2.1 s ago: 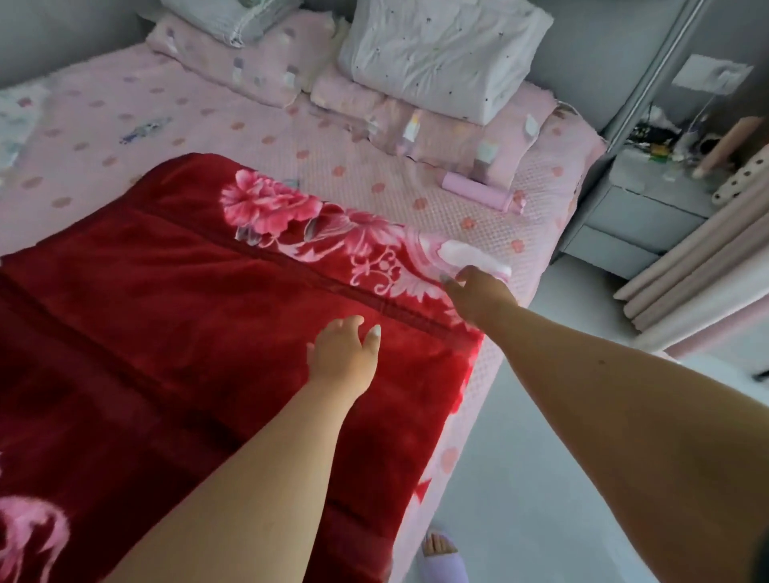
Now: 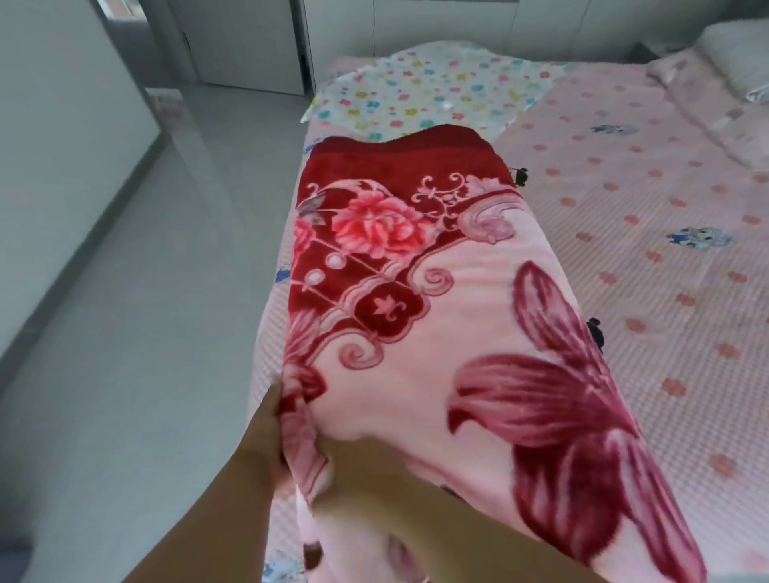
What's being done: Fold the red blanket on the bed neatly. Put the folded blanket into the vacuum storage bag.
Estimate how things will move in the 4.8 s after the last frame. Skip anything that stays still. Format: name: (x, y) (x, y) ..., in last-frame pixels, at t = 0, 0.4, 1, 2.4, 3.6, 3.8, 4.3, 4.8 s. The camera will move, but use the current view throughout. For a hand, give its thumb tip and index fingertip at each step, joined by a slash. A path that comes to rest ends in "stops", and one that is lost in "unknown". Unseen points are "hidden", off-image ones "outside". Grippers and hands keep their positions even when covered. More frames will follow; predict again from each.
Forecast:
red and pink floral blanket: (439, 331) (468, 308) (464, 319) (500, 334) stops
flower-print vacuum storage bag: (433, 90) (433, 90) (433, 90) (433, 90) (433, 90) (433, 90) (409, 98) (407, 87)
left hand: (285, 375)/(310, 391) (377, 379)/(380, 386) (320, 405)/(313, 418) (200, 217)/(199, 203) (334, 99)/(335, 103) (345, 107)/(353, 102) (347, 122)/(362, 119) (368, 131)/(386, 126)

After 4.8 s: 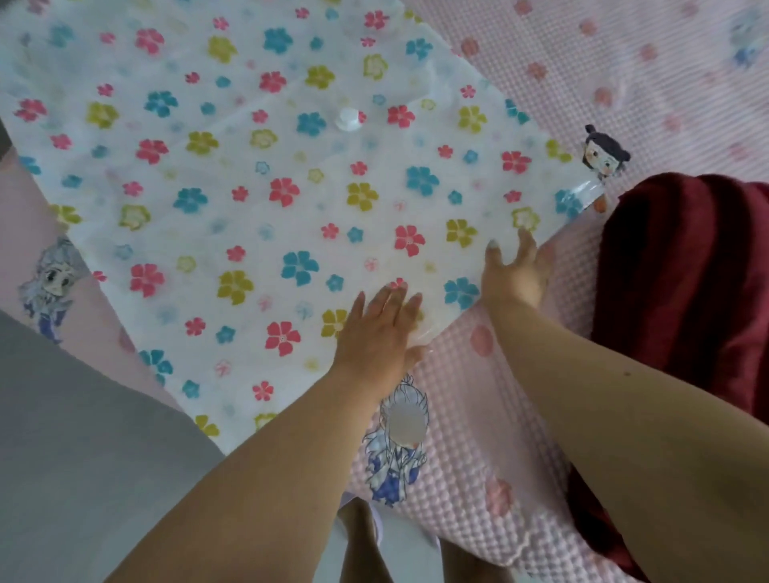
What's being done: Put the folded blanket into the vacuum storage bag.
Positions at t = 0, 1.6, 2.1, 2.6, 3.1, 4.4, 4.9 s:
flower-print vacuum storage bag: (270, 168) (287, 189) (278, 182) (260, 133) (284, 114) (356, 186) (323, 150)
left hand: (425, 341)/(416, 291) (412, 306)/(407, 319) (407, 297)/(408, 302) (458, 135)/(446, 138) outside (580, 96)/(520, 144) (594, 77)/(541, 142)
right hand: (496, 239)/(525, 228) (450, 316)/(447, 309) (451, 305)/(444, 293) (412, 280)/(428, 256) (477, 283)/(500, 262) unknown

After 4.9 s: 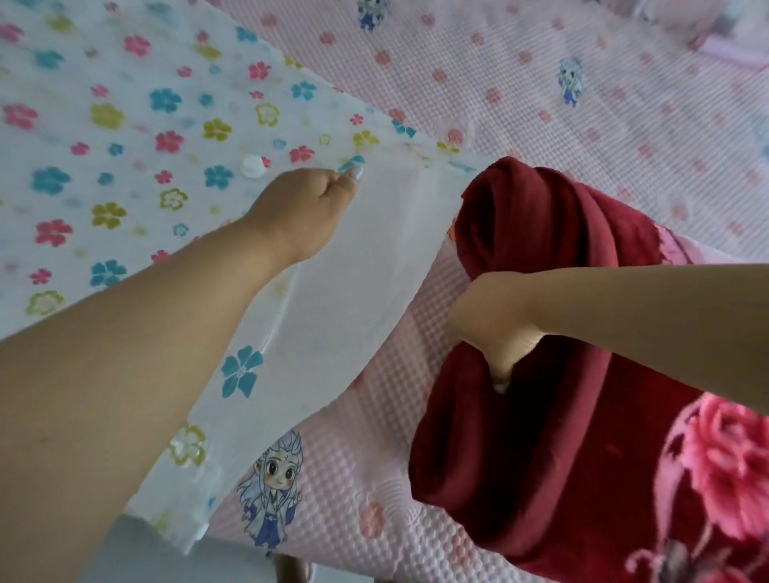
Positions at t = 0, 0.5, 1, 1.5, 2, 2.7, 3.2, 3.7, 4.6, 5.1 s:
red and pink floral blanket: hidden (533, 375) (531, 365) (493, 351) (533, 353) (533, 353) (533, 353) (522, 355) (492, 317) (438, 305)
flower-print vacuum storage bag: (168, 216) (95, 192) (57, 178) (59, 167) (90, 153) (138, 180) (88, 214) (99, 245) outside outside
left hand: (358, 163)/(337, 212) (331, 108)/(343, 178) (321, 111)/(311, 204) (299, 114)/(346, 164) (342, 158)/(350, 219) (362, 232)/(371, 245) (280, 371)/(279, 392) (263, 357)/(292, 364) (134, 281)/(207, 296) (149, 298)/(226, 301)

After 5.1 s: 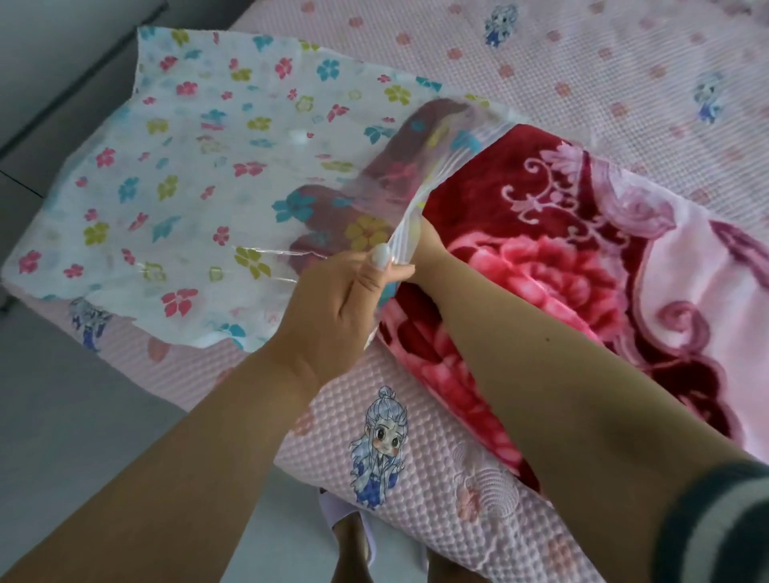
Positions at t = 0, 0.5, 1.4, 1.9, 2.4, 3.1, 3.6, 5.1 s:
red and pink floral blanket: (577, 301) (549, 300) (523, 305) (520, 314) (516, 326) (516, 326) (522, 328) (481, 295)
flower-print vacuum storage bag: (246, 186) (252, 188) (287, 147) (291, 168) (296, 198) (256, 241) (251, 248) (237, 219)
left hand: (375, 247)/(411, 264) (364, 260)/(393, 270) (498, 115)/(474, 126) unknown
right hand: (377, 244)/(381, 237) (364, 290)/(359, 278) (478, 166)/(502, 169) unknown

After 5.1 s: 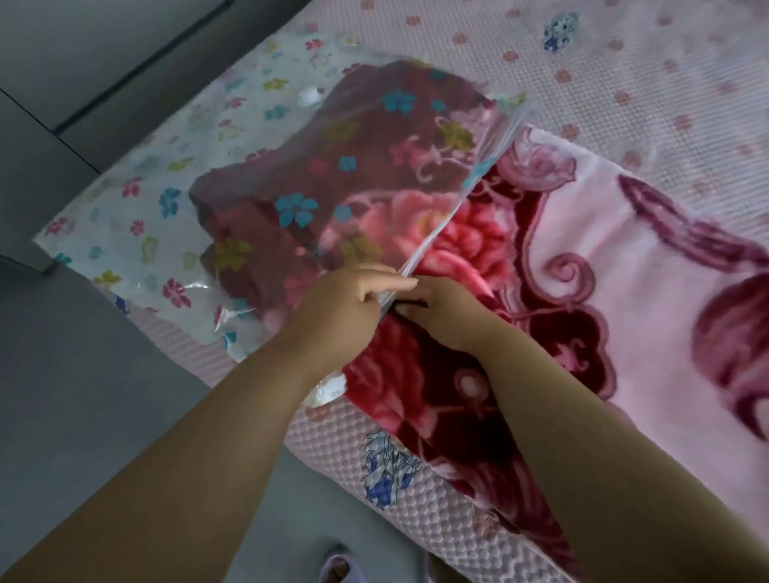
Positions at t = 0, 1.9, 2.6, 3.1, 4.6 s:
red and pink floral blanket: (523, 295) (533, 291) (499, 318) (487, 307) (445, 291)
flower-print vacuum storage bag: (282, 186) (349, 150) (297, 220) (301, 222) (262, 235)
left hand: (375, 296)/(420, 279) (543, 98)/(538, 147) (238, 373)/(275, 390) (317, 379)/(319, 398) (311, 422)/(312, 466)
right hand: (399, 303)/(388, 300) (503, 191)/(516, 166) (353, 436)/(386, 360) (370, 379)/(379, 354) (343, 354)/(354, 360)

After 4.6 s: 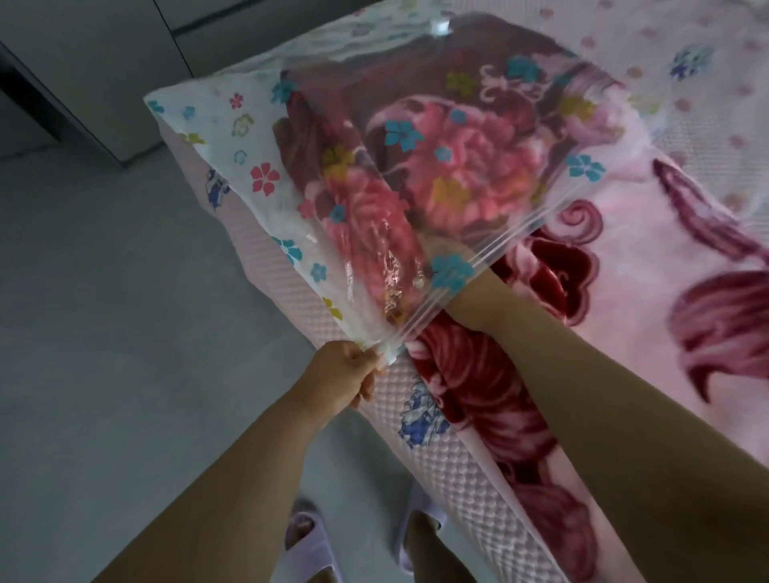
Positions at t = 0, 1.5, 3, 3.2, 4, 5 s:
red and pink floral blanket: (553, 252) (574, 264) hidden (604, 277) (599, 284) (580, 280)
flower-print vacuum storage bag: (402, 150) (452, 106) (544, 114) (524, 128) (524, 128) (513, 148)
left hand: (383, 341)/(376, 379) (657, 120)/(639, 113) outside (757, 167)/(754, 166) (371, 286)/(339, 277) (413, 335)/(416, 351)
right hand: (428, 290)/(435, 299) (590, 170)/(600, 180) unknown

